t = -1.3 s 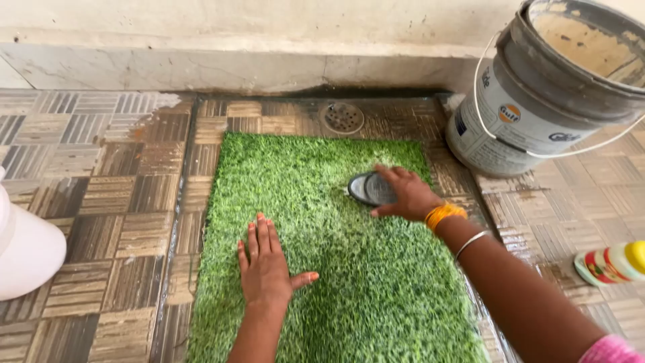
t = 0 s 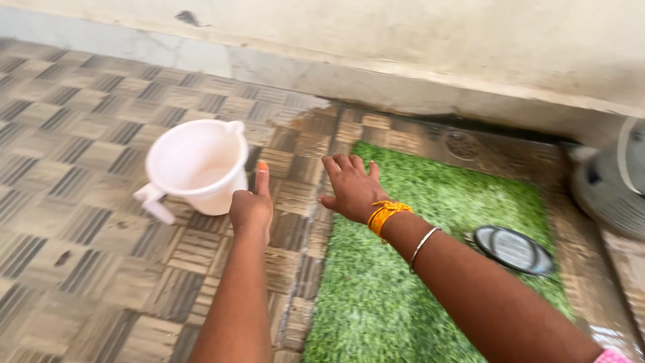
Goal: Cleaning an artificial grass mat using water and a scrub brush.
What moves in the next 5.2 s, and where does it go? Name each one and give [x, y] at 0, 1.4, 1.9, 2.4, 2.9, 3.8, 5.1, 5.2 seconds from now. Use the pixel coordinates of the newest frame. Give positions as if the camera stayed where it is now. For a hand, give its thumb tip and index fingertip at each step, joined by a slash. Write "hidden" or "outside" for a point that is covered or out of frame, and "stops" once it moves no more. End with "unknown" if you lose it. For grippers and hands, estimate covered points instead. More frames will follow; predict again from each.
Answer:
pale pink plastic mug: [200, 167] [451, 168] [482, 154] [532, 148] [413, 137] [405, 151] outside outside
grey oval scrub brush: [513, 249] [496, 237] [507, 212] [514, 206] [487, 212] [507, 235] [587, 249] [587, 249]
left hand: [266, 164]/[259, 201] [478, 173]/[458, 175] [504, 163]/[491, 160] [528, 173]/[532, 174] [442, 145]/[433, 155] [420, 156]/[418, 167] outside outside
right hand: [322, 201]/[326, 157] [476, 271]/[464, 223] [490, 244]/[479, 211] [493, 227]/[494, 199] [471, 242]/[462, 214] [499, 257]/[493, 225] outside outside

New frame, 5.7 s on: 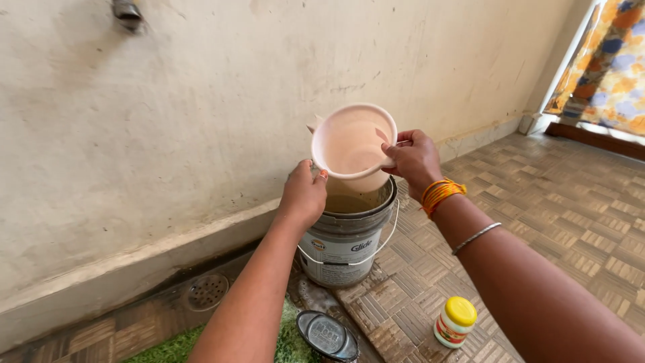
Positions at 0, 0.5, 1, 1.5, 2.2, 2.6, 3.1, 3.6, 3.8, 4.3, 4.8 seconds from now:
pale pink plastic mug: [355, 145] [346, 179] [364, 193] [342, 202] [327, 166] [247, 280] outside outside outside outside outside
grey oval scrub brush: [328, 336] [328, 336] [328, 336] [328, 336] [328, 336] [328, 336] [328, 336] [328, 336] [328, 336] [310, 339] outside
left hand: [321, 171]/[309, 162] [330, 191]/[325, 185] [327, 213]/[332, 207] [330, 209]/[331, 199] [233, 260]/[228, 266] outside outside outside outside outside outside
right hand: [383, 144]/[392, 139] [363, 173]/[370, 167] [341, 209]/[339, 203] [348, 210]/[353, 212] [350, 149]/[348, 156] [265, 259]/[270, 259] outside outside outside outside/[304, 319] outside

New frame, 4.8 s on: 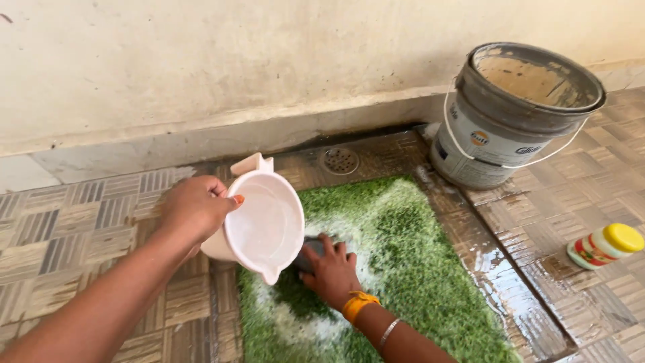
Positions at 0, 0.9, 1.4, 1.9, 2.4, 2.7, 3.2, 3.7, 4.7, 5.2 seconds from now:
pale pink plastic mug: [258, 222] [221, 225] [190, 246] [176, 242] [186, 225] [176, 206] [172, 202] [190, 206] [196, 182] [195, 175]
grey oval scrub brush: [311, 254] [261, 288] [290, 257] [305, 231] [243, 265] [230, 259] [297, 210] [277, 240] [259, 235] [306, 204]
left hand: [241, 202]/[225, 208] [194, 203]/[188, 213] [153, 231]/[150, 251] [146, 226]/[138, 249] [161, 208]/[151, 221] [151, 191]/[144, 193] [143, 192]/[142, 208] [167, 195]/[163, 208] [202, 189]/[195, 195] [177, 179]/[172, 185]
right hand: [303, 280]/[305, 247] [259, 319]/[244, 282] [283, 281]/[279, 250] [291, 255]/[302, 228] [236, 288]/[226, 258] [237, 265]/[222, 242] [275, 236]/[284, 202] [279, 261]/[277, 227] [260, 256]/[255, 223] [284, 224]/[299, 216]

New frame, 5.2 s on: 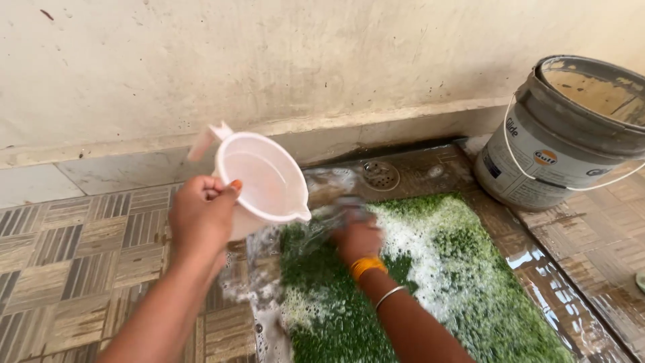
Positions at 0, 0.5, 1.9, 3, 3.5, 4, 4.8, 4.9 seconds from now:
pale pink plastic mug: [258, 184] [257, 193] [241, 196] [262, 234] [270, 222] [294, 228] [341, 193] [343, 193]
grey oval scrub brush: [352, 215] [351, 227] [298, 264] [346, 289] [378, 284] [387, 293] [410, 253] [415, 247]
left hand: [238, 188]/[232, 194] [245, 197]/[235, 206] [246, 205]/[235, 211] [268, 233]/[254, 241] [275, 222]/[264, 228] [296, 234]/[287, 240] [329, 191]/[316, 199] [332, 193]/[321, 200]
right hand: [331, 237]/[345, 229] [348, 252]/[348, 224] [305, 284]/[290, 252] [347, 348]/[337, 299] [386, 323]/[388, 282] [395, 346]/[374, 293] [429, 290]/[419, 250] [428, 273]/[429, 235]

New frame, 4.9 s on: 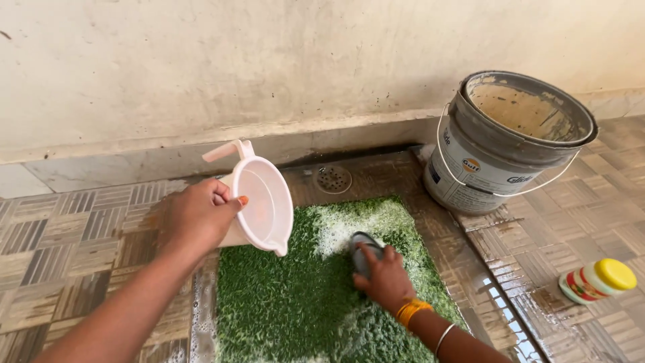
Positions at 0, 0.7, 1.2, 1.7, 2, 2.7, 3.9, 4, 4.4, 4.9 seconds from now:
pale pink plastic mug: [256, 204] [285, 203] [293, 209] [313, 196] [356, 162] [548, 35] [536, 111] [535, 112] [531, 109] [551, 91]
grey oval scrub brush: [368, 255] [348, 266] [388, 259] [393, 266] stops
left hand: [244, 203]/[233, 210] [278, 204]/[267, 209] [286, 206]/[275, 211] [302, 191]/[291, 196] [343, 158]/[331, 166] [554, 42]/[541, 52] [516, 130]/[512, 124] [513, 132]/[510, 128] [518, 118]/[515, 106] [536, 83]/[527, 85]
right hand: [357, 281]/[363, 244] [351, 298]/[335, 257] [387, 292]/[379, 253] [395, 291]/[390, 249] [432, 194]/[428, 171] [583, 90]/[572, 72] [568, 116]/[562, 115] [568, 116]/[563, 114] [569, 116]/[566, 117] [580, 122]/[588, 101]

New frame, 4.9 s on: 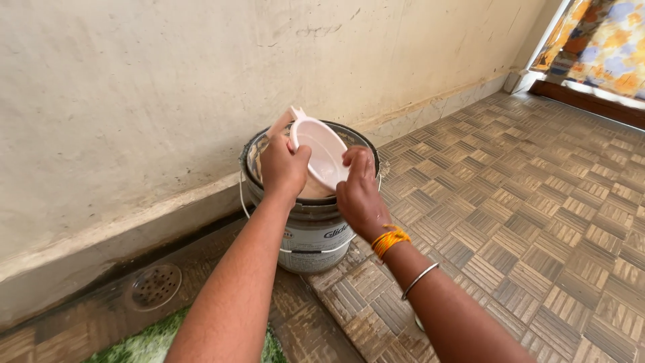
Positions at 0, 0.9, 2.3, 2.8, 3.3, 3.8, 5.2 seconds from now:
pale pink plastic mug: [316, 157] [147, 266] outside outside outside outside outside
grey oval scrub brush: outside outside outside [236, 346] [218, 338] outside [184, 357]
left hand: [305, 150]/[298, 153] [107, 243]/[98, 253] outside outside outside outside outside
right hand: [352, 185]/[347, 164] [255, 290]/[257, 254] outside outside outside outside outside

